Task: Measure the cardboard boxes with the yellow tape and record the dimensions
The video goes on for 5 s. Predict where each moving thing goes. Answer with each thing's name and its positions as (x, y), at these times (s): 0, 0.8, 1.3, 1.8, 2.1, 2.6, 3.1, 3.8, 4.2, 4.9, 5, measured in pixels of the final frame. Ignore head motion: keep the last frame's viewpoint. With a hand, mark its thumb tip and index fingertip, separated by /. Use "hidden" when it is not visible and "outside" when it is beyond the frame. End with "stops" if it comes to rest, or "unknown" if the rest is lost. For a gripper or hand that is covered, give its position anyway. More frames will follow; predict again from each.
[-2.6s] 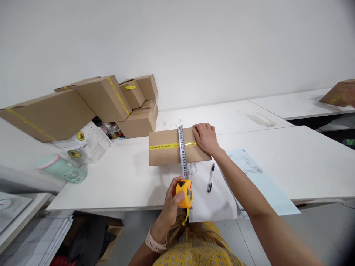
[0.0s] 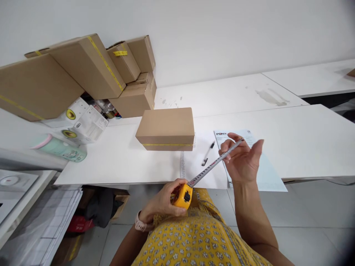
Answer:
cardboard box with yellow tape stripe: (166, 129) (166, 129) (171, 125) (192, 114) stops
yellow tape measure: (184, 196) (159, 132) (159, 123) (184, 109) (189, 108) (187, 111) stops
black and clear pen: (208, 154) (210, 149) (211, 146) (208, 146) (202, 150) (204, 155) (207, 162) (210, 148) (209, 151) (209, 143) (209, 143)
left hand: (186, 213)/(189, 184) (169, 142)/(156, 122) (171, 136)/(164, 119) (192, 123)/(188, 105) (195, 119)/(193, 102) (189, 189)/(191, 166) (191, 185)/(198, 174) (188, 179)/(198, 169) (186, 157)/(192, 156) (186, 149)/(196, 154) (186, 150)/(196, 155)
right hand: (254, 137)/(224, 140) (201, 154)/(201, 150) (200, 157)/(200, 149) (201, 158)/(198, 151) (202, 162)/(194, 156) (203, 158)/(204, 152) (209, 158)/(205, 151) (221, 140)/(207, 147) (199, 147)/(202, 147) (197, 148)/(204, 152) (198, 149)/(205, 153)

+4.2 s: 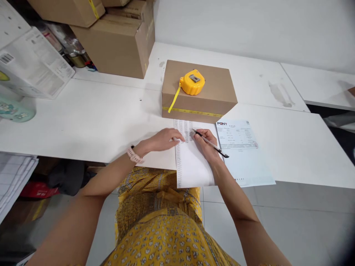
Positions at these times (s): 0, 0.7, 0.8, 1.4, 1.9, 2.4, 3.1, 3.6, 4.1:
black and clear pen: (211, 143) (216, 139) stops
left hand: (177, 143)/(184, 143) (178, 133)/(188, 141) stops
right hand: (195, 135)/(198, 134) (193, 135)/(199, 141) (193, 136)/(199, 142) (192, 137)/(198, 142) (194, 136)/(200, 142) stops

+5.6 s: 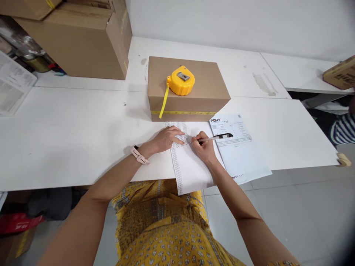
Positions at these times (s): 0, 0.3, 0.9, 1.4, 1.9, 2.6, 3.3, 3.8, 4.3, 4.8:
yellow tape measure: (182, 81) (182, 81) (182, 81) (182, 81) (182, 78) (188, 103) (122, 71) (128, 66) (129, 62) (128, 63)
black and clear pen: (212, 138) (213, 138) (222, 140) (202, 143) stops
left hand: (171, 137)/(183, 144) (170, 137)/(184, 144) (170, 137)/(183, 144) (170, 131)/(177, 136) (189, 90)/(181, 67) (194, 90)/(190, 104) (121, 54)/(125, 66) (128, 51)/(132, 60) (127, 46)/(132, 55) (128, 48)/(133, 57)
right hand: (192, 139)/(199, 143) (192, 139)/(199, 143) (200, 133)/(203, 138) (213, 137)/(206, 125) (210, 135)/(206, 127) (217, 77)/(202, 108) (221, 69)/(221, 78) unknown

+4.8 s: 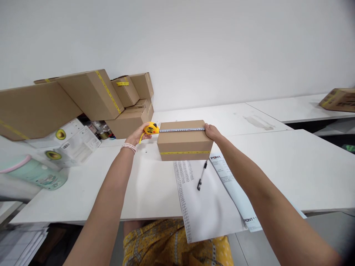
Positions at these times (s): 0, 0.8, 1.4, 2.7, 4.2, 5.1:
yellow tape measure: (151, 129) (160, 140) (183, 158) (150, 155) (193, 176) (189, 183)
left hand: (151, 123)/(154, 126) (164, 141)/(166, 143) (185, 151)/(187, 154) (154, 152)/(150, 151) (199, 173)/(194, 166) (195, 185)/(189, 169)

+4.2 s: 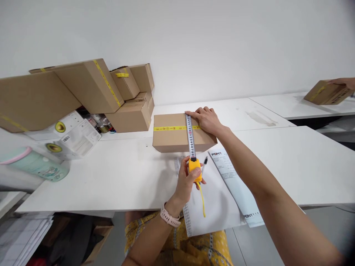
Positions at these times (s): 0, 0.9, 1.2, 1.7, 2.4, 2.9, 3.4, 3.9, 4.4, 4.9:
cardboard box with yellow tape stripe: (183, 132) (182, 132) (181, 141) (176, 143) stops
yellow tape measure: (194, 170) (190, 177) (183, 198) (185, 228) (192, 249) (177, 223) (171, 136) stops
black and clear pen: (203, 167) (203, 167) (203, 167) (203, 167) (203, 167) (203, 167) (206, 172) (228, 193) (203, 179) (202, 176)
left hand: (200, 167)/(195, 161) (197, 179)/(190, 164) (190, 205)/(180, 184) (193, 247)/(183, 209) outside/(192, 220) (185, 240)/(171, 196) (176, 143)/(171, 128) (192, 216)/(189, 188) (179, 203)/(189, 188) (179, 203)/(187, 189)
right hand: (195, 116)/(185, 112) (194, 115)/(192, 112) (196, 127)/(192, 121) (206, 150)/(197, 143) (216, 195)/(215, 203) (209, 179)/(211, 189) (207, 172)/(205, 166) (226, 194)/(228, 190) (187, 174)/(190, 176) (184, 175)/(192, 179)

